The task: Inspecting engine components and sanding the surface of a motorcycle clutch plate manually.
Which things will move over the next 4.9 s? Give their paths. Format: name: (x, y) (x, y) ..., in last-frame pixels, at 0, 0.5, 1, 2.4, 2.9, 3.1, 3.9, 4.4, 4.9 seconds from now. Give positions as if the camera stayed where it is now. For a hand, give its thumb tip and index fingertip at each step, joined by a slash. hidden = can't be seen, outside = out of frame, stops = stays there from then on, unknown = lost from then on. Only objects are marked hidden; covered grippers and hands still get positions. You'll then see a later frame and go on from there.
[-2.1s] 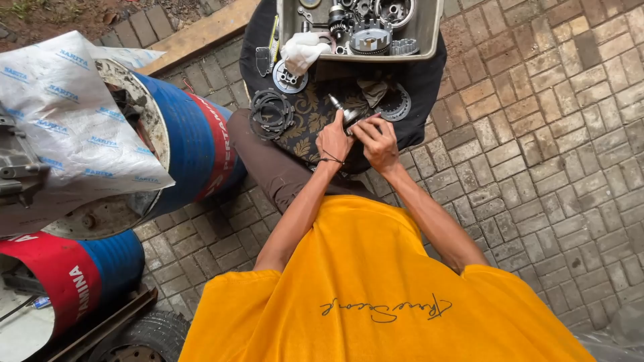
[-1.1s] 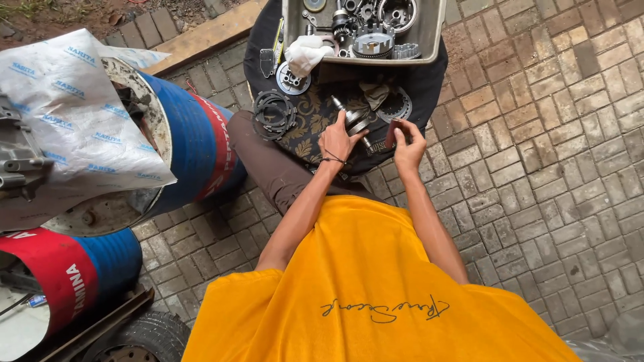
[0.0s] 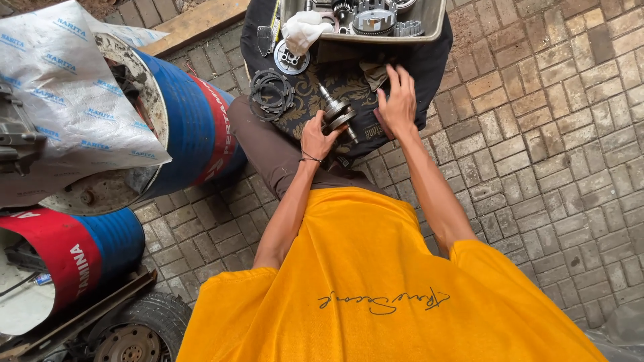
steel motorcycle crankshaft: (338, 114) (339, 114) (343, 108) (336, 114) (342, 100) (342, 100) (342, 100) (342, 100) (349, 98)
dirty beige rag: (374, 74) (346, 96) (346, 90) (343, 98) (342, 127) (343, 139) (383, 119) (423, 64) (423, 64)
left hand: (344, 127)/(326, 116) (354, 121)/(331, 115) (357, 118)/(337, 108) (348, 131)/(325, 124) (348, 124)/(351, 152) (336, 121)/(342, 152) (369, 136)/(350, 135) (329, 99)/(326, 96) (342, 85)/(336, 87)
right hand: (380, 90)/(388, 66) (360, 101)/(348, 99) (358, 101)/(350, 93) (352, 101)/(350, 97) (349, 143)/(346, 133) (348, 142)/(346, 135) (402, 109)/(393, 119) (378, 126)/(385, 118) (376, 122)/(380, 119)

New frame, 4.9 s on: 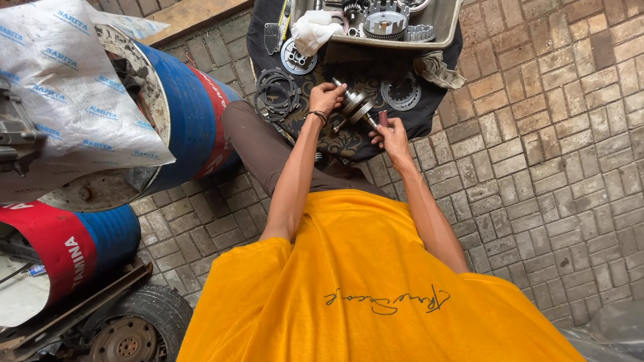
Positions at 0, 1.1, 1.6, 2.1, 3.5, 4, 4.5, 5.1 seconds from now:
steel motorcycle crankshaft: (356, 107) (337, 129) (324, 140) (333, 129) (333, 140) (340, 130) (340, 127) (338, 126)
folded reddish sandpaper: (382, 123) (383, 125) (362, 131) (366, 126) (345, 116) (364, 112) (360, 116) (348, 117)
left hand: (345, 86)/(340, 88) (315, 126)/(315, 123) (304, 142)/(305, 136) (313, 111)/(313, 108) (343, 141)/(320, 138) (350, 140)/(322, 123) stops
right hand: (379, 126)/(383, 122) (377, 126)/(376, 116) (359, 128)/(360, 120) (363, 119)/(362, 113) (341, 118)/(341, 112) (363, 110)/(359, 108) (360, 118)/(356, 108) (358, 121)/(344, 116)

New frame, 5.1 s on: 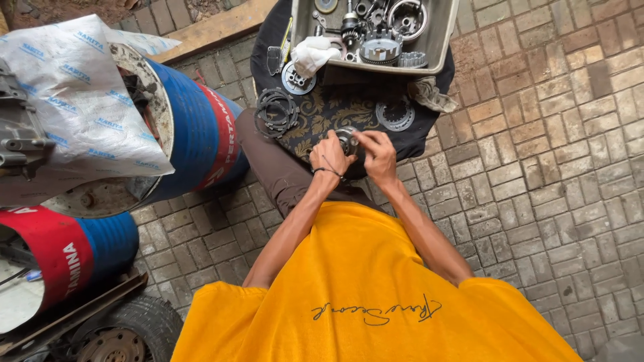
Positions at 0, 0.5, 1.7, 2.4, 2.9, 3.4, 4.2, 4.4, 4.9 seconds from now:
steel motorcycle crankshaft: (346, 141) (343, 145) (337, 122) (320, 110) (330, 103) (324, 115) (326, 117) (321, 113) (322, 112)
folded reddish sandpaper: (355, 134) (349, 132) (374, 131) (369, 136) (362, 118) (366, 140) (343, 112) (328, 116) (324, 120)
left hand: (354, 158)/(332, 142) (350, 162)/(330, 140) (333, 139)/(325, 106) (326, 134)/(310, 99) (330, 130)/(319, 128) (315, 132)/(310, 131) (332, 129)/(312, 108) stops
right hand: (364, 139)/(350, 133) (365, 140)/(346, 132) (367, 131)/(367, 125) (359, 132)/(369, 125) (352, 114)/(354, 111) (357, 145)/(365, 134) (347, 117)/(341, 99) (323, 121)/(325, 100) (321, 126)/(318, 111)

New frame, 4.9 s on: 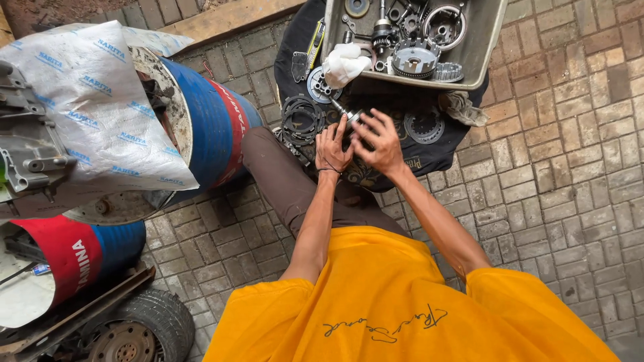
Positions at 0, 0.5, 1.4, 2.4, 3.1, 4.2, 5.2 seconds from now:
folded reddish sandpaper: (356, 132) (355, 137) (365, 122) (391, 118) (372, 117) (359, 126) (358, 122)
right hand: (353, 138)/(352, 123) (349, 144)/(360, 127) (359, 130)/(363, 116) (409, 99)/(388, 110) (381, 116)/(373, 111) (355, 125)/(364, 115) (352, 126)/(357, 122)

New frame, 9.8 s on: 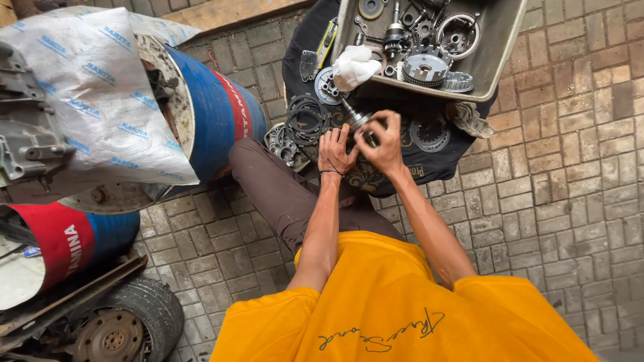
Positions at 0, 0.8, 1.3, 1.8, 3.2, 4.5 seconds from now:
folded reddish sandpaper: hidden hidden hidden (366, 135) hidden (369, 114)
right hand: (358, 133)/(364, 130) (359, 138)/(362, 133) (357, 141)/(362, 136) (362, 139)/(364, 134) (341, 146)/(342, 141) (363, 114)/(370, 114)

